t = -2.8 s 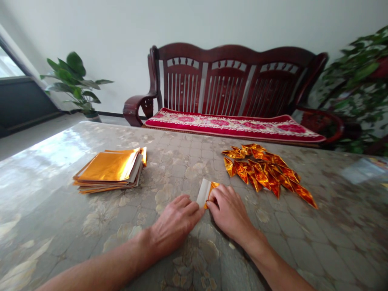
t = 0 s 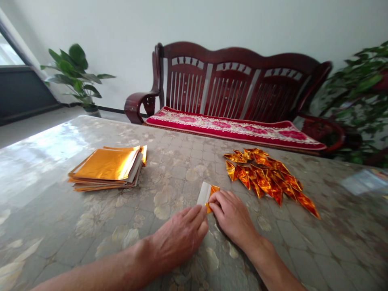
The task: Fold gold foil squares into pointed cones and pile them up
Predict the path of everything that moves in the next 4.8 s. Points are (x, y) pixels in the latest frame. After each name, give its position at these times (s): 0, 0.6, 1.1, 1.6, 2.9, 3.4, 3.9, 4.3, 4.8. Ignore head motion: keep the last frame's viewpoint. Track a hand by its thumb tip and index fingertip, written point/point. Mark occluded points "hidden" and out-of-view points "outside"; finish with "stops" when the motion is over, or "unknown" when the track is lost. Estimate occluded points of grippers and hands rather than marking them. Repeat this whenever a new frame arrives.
right hand: (213, 202)/(212, 205) (212, 202)/(212, 206) (212, 202)/(212, 205) (218, 202)/(221, 198) (219, 201)/(211, 191) (218, 199)/(209, 186) (229, 210)/(214, 201) (218, 210)/(211, 208) (219, 209)/(210, 201)

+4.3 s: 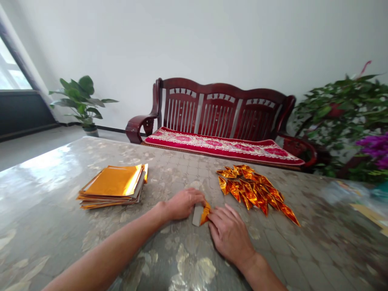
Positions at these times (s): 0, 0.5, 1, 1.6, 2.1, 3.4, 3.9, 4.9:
folded gold foil sheet: (202, 213) (203, 210) (205, 206) (206, 206) (208, 207) (210, 206) (211, 205) (213, 218)
left hand: (194, 204)/(205, 207) (194, 204)/(208, 207) (199, 201)/(203, 202) (201, 204)/(196, 208) (200, 201)/(197, 205) (200, 208)/(200, 210) (203, 206)/(202, 209) (211, 211)/(214, 220)
right hand: (213, 221)/(207, 220) (214, 220)/(206, 213) (212, 222)/(209, 210) (214, 213)/(209, 213) (218, 209)/(211, 205) (220, 212)/(218, 216) stops

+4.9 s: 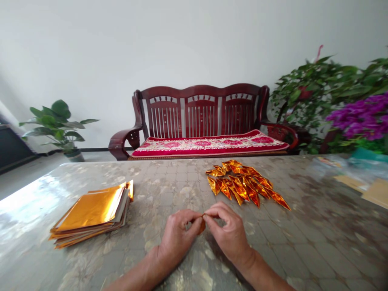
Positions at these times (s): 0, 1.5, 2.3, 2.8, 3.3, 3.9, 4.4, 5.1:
folded gold foil sheet: (202, 224) (201, 238) (202, 237) (200, 237) (198, 237) (197, 237) (197, 237) (199, 233)
left hand: (200, 217)/(204, 226) (199, 224)/(203, 225) (197, 222)/(198, 226) (196, 219)/(196, 223) (194, 220)/(196, 224) (193, 218)/(195, 223) (195, 218)/(196, 222) (201, 221)/(200, 232)
right hand: (208, 214)/(205, 218) (205, 216)/(202, 221) (205, 218)/(201, 223) (205, 222)/(196, 219) (204, 217)/(199, 221) (199, 217)/(200, 223) (199, 216)/(201, 225) (201, 212)/(198, 221)

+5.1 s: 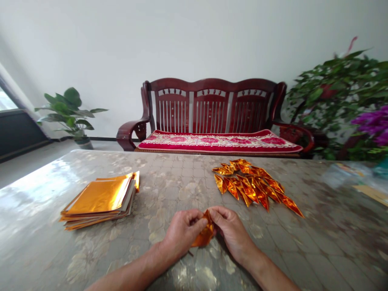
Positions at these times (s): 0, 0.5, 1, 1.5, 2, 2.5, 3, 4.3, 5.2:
folded gold foil sheet: (205, 231) (205, 227) (214, 214) (213, 216) (212, 212) (205, 212) (206, 211) (204, 217) (204, 220)
left hand: (207, 219)/(205, 230) (206, 212)/(204, 227) (204, 215)/(208, 213) (202, 222)/(210, 220) (197, 215)/(200, 218) (195, 208)/(191, 200) (196, 206)/(193, 213) (195, 213)/(199, 217) (196, 220)/(200, 224)
right hand: (208, 210)/(205, 219) (210, 207)/(210, 214) (222, 199)/(220, 201) (219, 200)/(217, 204) (221, 200)/(220, 203) (217, 207)/(218, 213) (219, 208)/(218, 215) (219, 218)/(206, 217) (214, 222)/(209, 226)

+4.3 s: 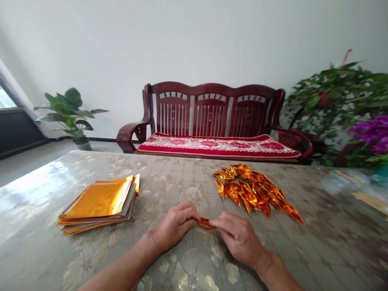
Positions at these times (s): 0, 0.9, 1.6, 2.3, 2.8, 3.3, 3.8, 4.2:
folded gold foil sheet: (206, 223) (205, 226) (206, 222) (205, 225) (206, 225) (206, 228) (205, 231) (206, 232)
left hand: (197, 219)/(201, 223) (198, 226)/(201, 230) (198, 224)/(201, 230) (200, 225)/(206, 229) (202, 226)/(204, 230) (204, 226)/(207, 231) (203, 225)/(204, 233) (205, 229)/(205, 237)
right hand: (221, 225)/(208, 223) (217, 228)/(211, 233) (216, 226)/(211, 229) (215, 226)/(207, 229) (211, 226)/(208, 231) (211, 226)/(207, 231) (211, 227)/(210, 236) (211, 228)/(211, 238)

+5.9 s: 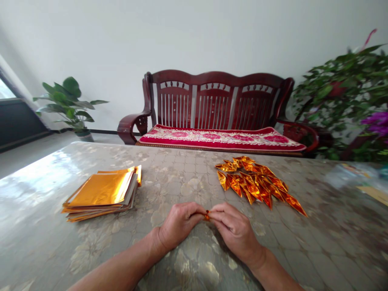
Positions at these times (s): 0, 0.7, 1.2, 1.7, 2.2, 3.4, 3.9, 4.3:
left hand: (202, 215)/(206, 217) (199, 214)/(202, 218) (202, 216)/(205, 219) (202, 216)/(205, 221) (204, 220)/(206, 225) (204, 220)/(206, 229) (199, 212)/(201, 217) (198, 212)/(199, 217)
right hand: (214, 217)/(206, 216) (212, 218)/(206, 217) (217, 221)/(208, 218) (215, 221)/(208, 220) (213, 221)/(207, 222) (210, 220)/(209, 229) (214, 218)/(212, 218) (218, 216)/(212, 216)

